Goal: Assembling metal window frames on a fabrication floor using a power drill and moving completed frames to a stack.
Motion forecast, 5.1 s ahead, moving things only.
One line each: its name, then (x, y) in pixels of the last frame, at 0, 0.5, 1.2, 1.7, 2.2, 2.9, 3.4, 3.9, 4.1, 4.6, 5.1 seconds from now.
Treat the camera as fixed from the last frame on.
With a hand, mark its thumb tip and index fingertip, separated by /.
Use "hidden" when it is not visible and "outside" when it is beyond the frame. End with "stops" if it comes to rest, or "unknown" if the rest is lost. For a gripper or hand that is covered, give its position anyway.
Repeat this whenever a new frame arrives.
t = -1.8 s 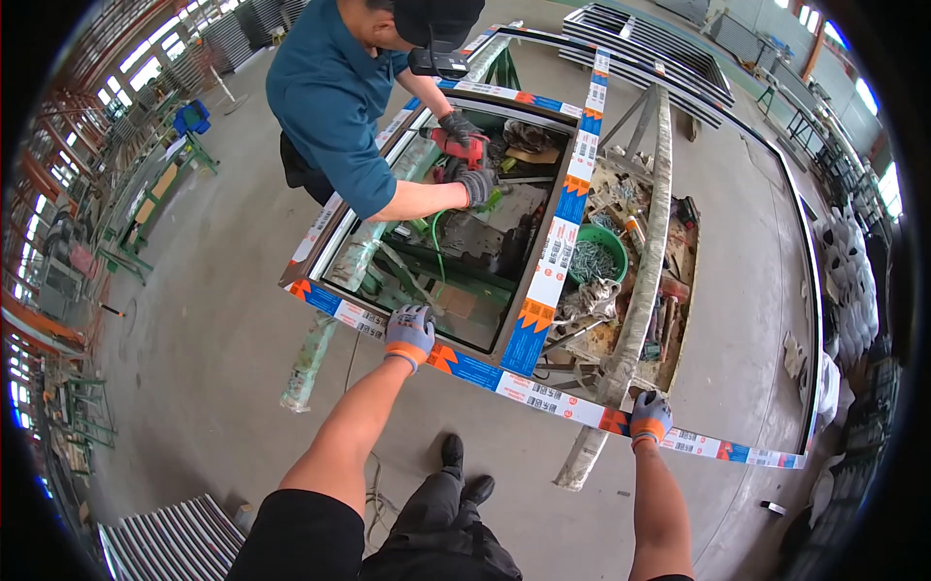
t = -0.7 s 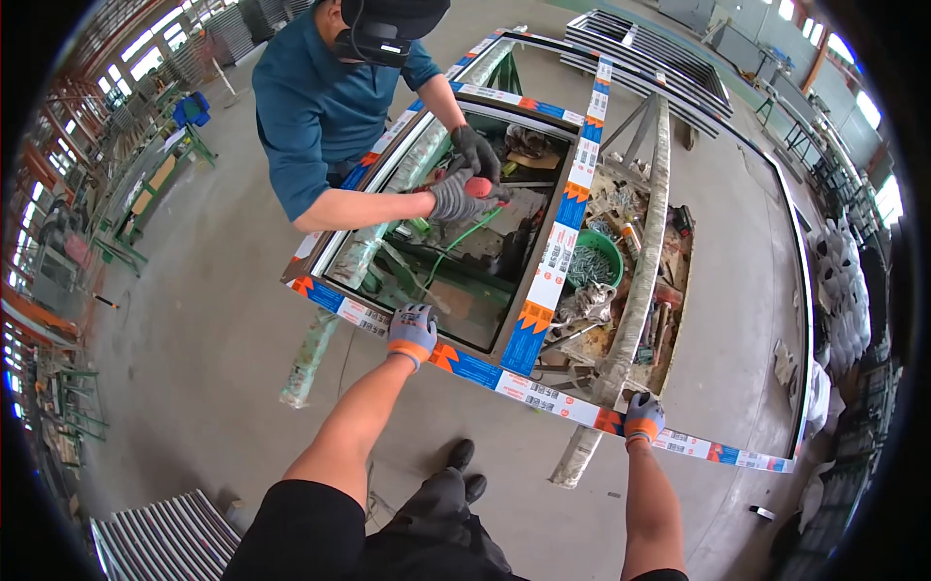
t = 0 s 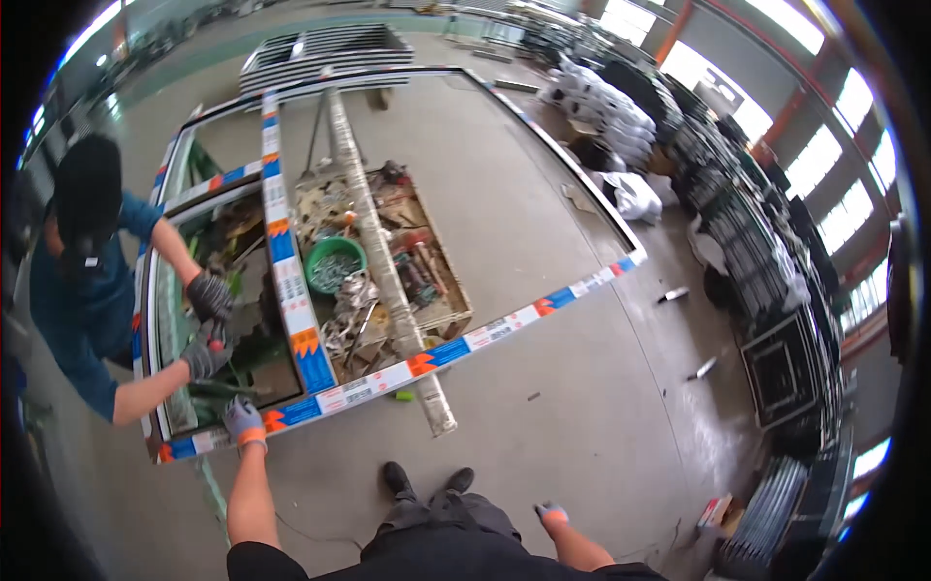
large metal window frame with blue-orange tape: (364, 225) (427, 212) (480, 200) (518, 167) (537, 155) (522, 139) (500, 129) (516, 124) (510, 139) (462, 136) (441, 131)
left hand: (243, 406)/(235, 399) (387, 407)/(379, 393) (510, 335)/(500, 324) (597, 264)/(590, 256) (586, 267)/(576, 269) (569, 224)/(557, 222) (555, 224)/(542, 220) (578, 215)/(571, 216) (584, 225)/(577, 225) (583, 218)/(577, 221) (586, 215)/(582, 224)
right hand: (531, 507)/(538, 509) (547, 570)/(549, 570) (599, 523)/(590, 526) (640, 489)/(637, 493) (659, 440)/(655, 445) (691, 350)/(688, 356) (694, 315)/(694, 319) (669, 237)/(668, 239) (652, 223)/(652, 228) (615, 190)/(616, 194) (572, 169)/(572, 172)

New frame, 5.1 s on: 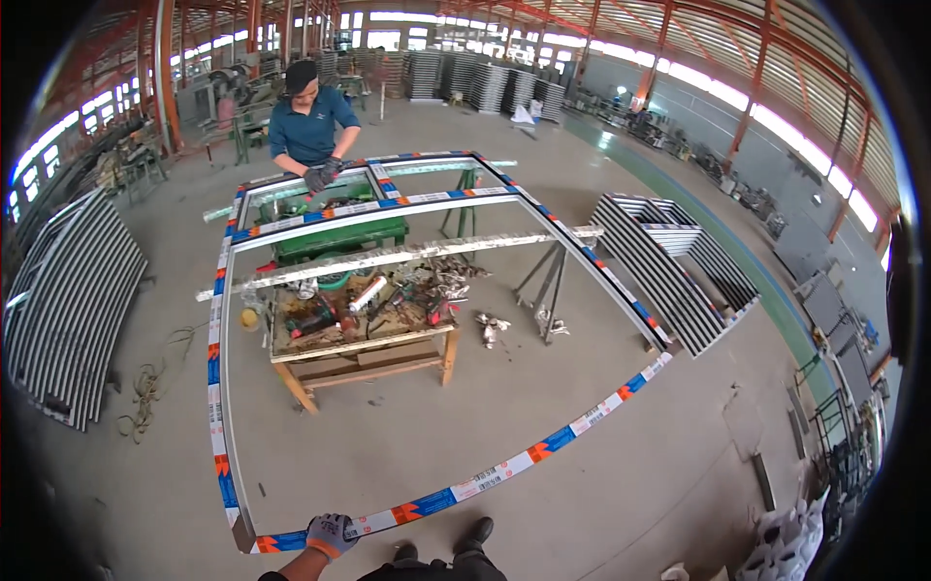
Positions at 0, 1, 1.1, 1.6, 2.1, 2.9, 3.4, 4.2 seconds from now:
large metal window frame with blue-orange tape: (407, 283) (413, 283) (403, 281) (384, 288) (376, 288) (470, 278) (502, 287) (609, 242)
left hand: (359, 537)/(346, 527) (341, 540)/(334, 532) (344, 539)/(337, 530) (350, 540)/(346, 530) (434, 519)/(424, 501) (495, 482)/(488, 471) (476, 472)/(469, 454) (601, 359)/(596, 347)
right hand: (552, 580)/outside (537, 425)/(541, 421) (541, 425)/(544, 424) (546, 423)/(547, 428) (543, 429)/(547, 425) outside outside (644, 529)/(637, 537)

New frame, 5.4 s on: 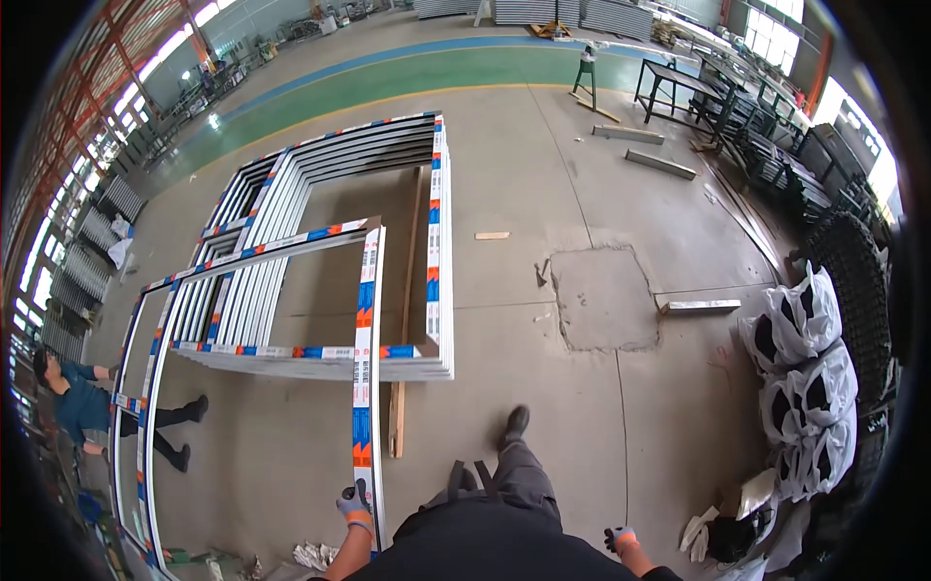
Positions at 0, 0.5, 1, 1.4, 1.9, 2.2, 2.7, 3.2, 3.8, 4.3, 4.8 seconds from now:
large metal window frame with blue-orange tape: (233, 392) (270, 260) (310, 200) (332, 178) (332, 181) (331, 191) (345, 184) (299, 279) stops
left hand: (356, 482)/(352, 491) (371, 340)/(367, 349) (393, 263)/(392, 267) (409, 223)/(406, 230) (418, 226)/(416, 228) (424, 229)/(423, 236) (434, 208)/(427, 219) (516, 258)/(521, 264) (607, 291)/(613, 292) (569, 384)/(572, 385) (612, 380)/(614, 382)
right hand: (607, 529)/(607, 533) (654, 340)/(653, 344) (609, 287)/(611, 293) (619, 226)/(620, 230) (597, 167)/(599, 173) (566, 154)/(571, 160) (574, 151)/(580, 155) (520, 135)/(522, 135) (437, 211)/(442, 214) (445, 280)/(448, 278) (425, 450)/(423, 444)

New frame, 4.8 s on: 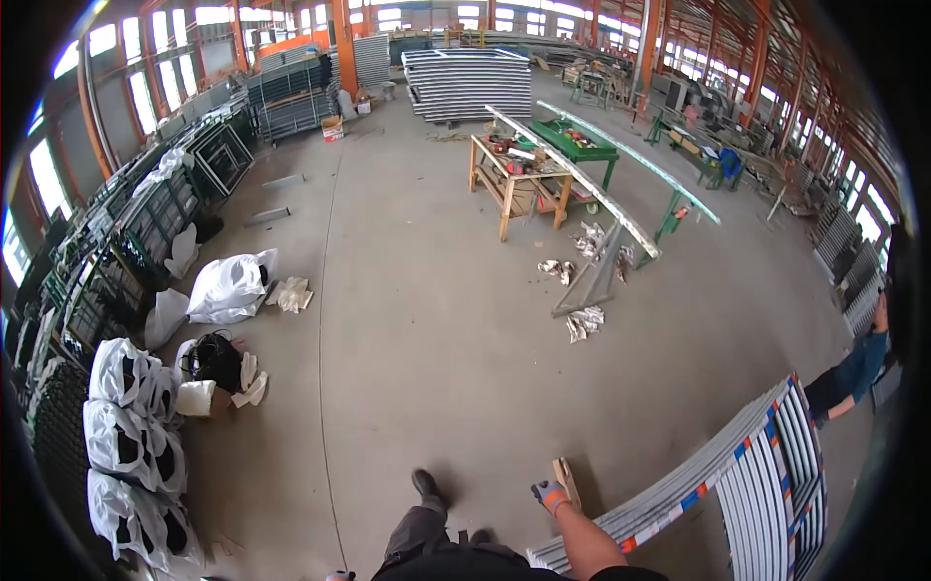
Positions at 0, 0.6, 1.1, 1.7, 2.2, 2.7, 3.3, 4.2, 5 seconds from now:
left hand: (358, 578)/(355, 575) (347, 347)/(346, 354) (353, 333)/(353, 339) (350, 227)/(351, 232) (355, 200)/(355, 203) (350, 191)/(350, 192) (357, 144)/(357, 146) (368, 109)/(369, 111) (394, 76)/(393, 73)
right hand: (532, 487)/(535, 491) (507, 428)/(507, 434) (491, 298)/(494, 303) (451, 241)/(454, 248) (448, 203)/(450, 206) (433, 163)/(435, 166) (425, 153)/(425, 155) (411, 125)/(412, 127) (422, 113)/(421, 113)

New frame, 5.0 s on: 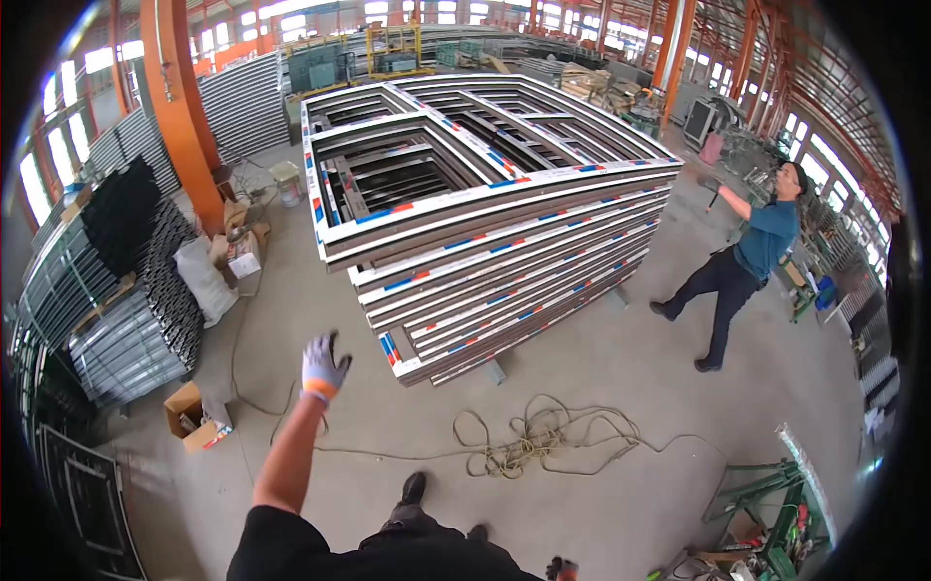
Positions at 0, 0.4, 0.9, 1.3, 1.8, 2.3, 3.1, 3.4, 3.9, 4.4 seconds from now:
metal window frame with dark inner edges and tape: (473, 138) (455, 119) (437, 120) (458, 152) (526, 198) (698, 354) (777, 517) (796, 559) hidden hidden
left hand: (352, 358)/(337, 334) (354, 243)/(349, 222) (355, 243)/(349, 232) (426, 368)/(420, 343) (378, 310)/(397, 255) (409, 336)/(429, 295) (559, 506)/(573, 489) outside/(598, 568) outside unknown
right hand: (557, 557)/(555, 562) (516, 541)/(510, 545) (456, 444)/(453, 443) (468, 387)/(452, 374) (599, 579)/(578, 553) outside outside unknown

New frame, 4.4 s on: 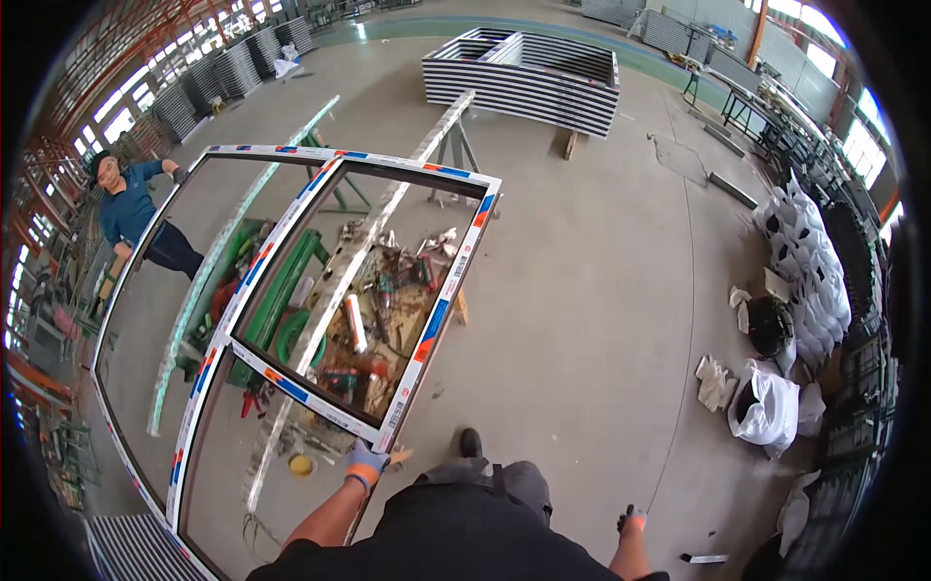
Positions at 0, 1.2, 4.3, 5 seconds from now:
metal window frame with dark inner edges and tape: (247, 298) (300, 250) (278, 288) (278, 288)
left hand: (393, 454)/(376, 442) (446, 325)/(427, 327) (401, 87)/(404, 92) (332, 64)/(333, 67)
right hand: (635, 508)/(632, 514) (650, 268)/(650, 277) (403, 37)/(404, 38) (374, 54)/(376, 52)

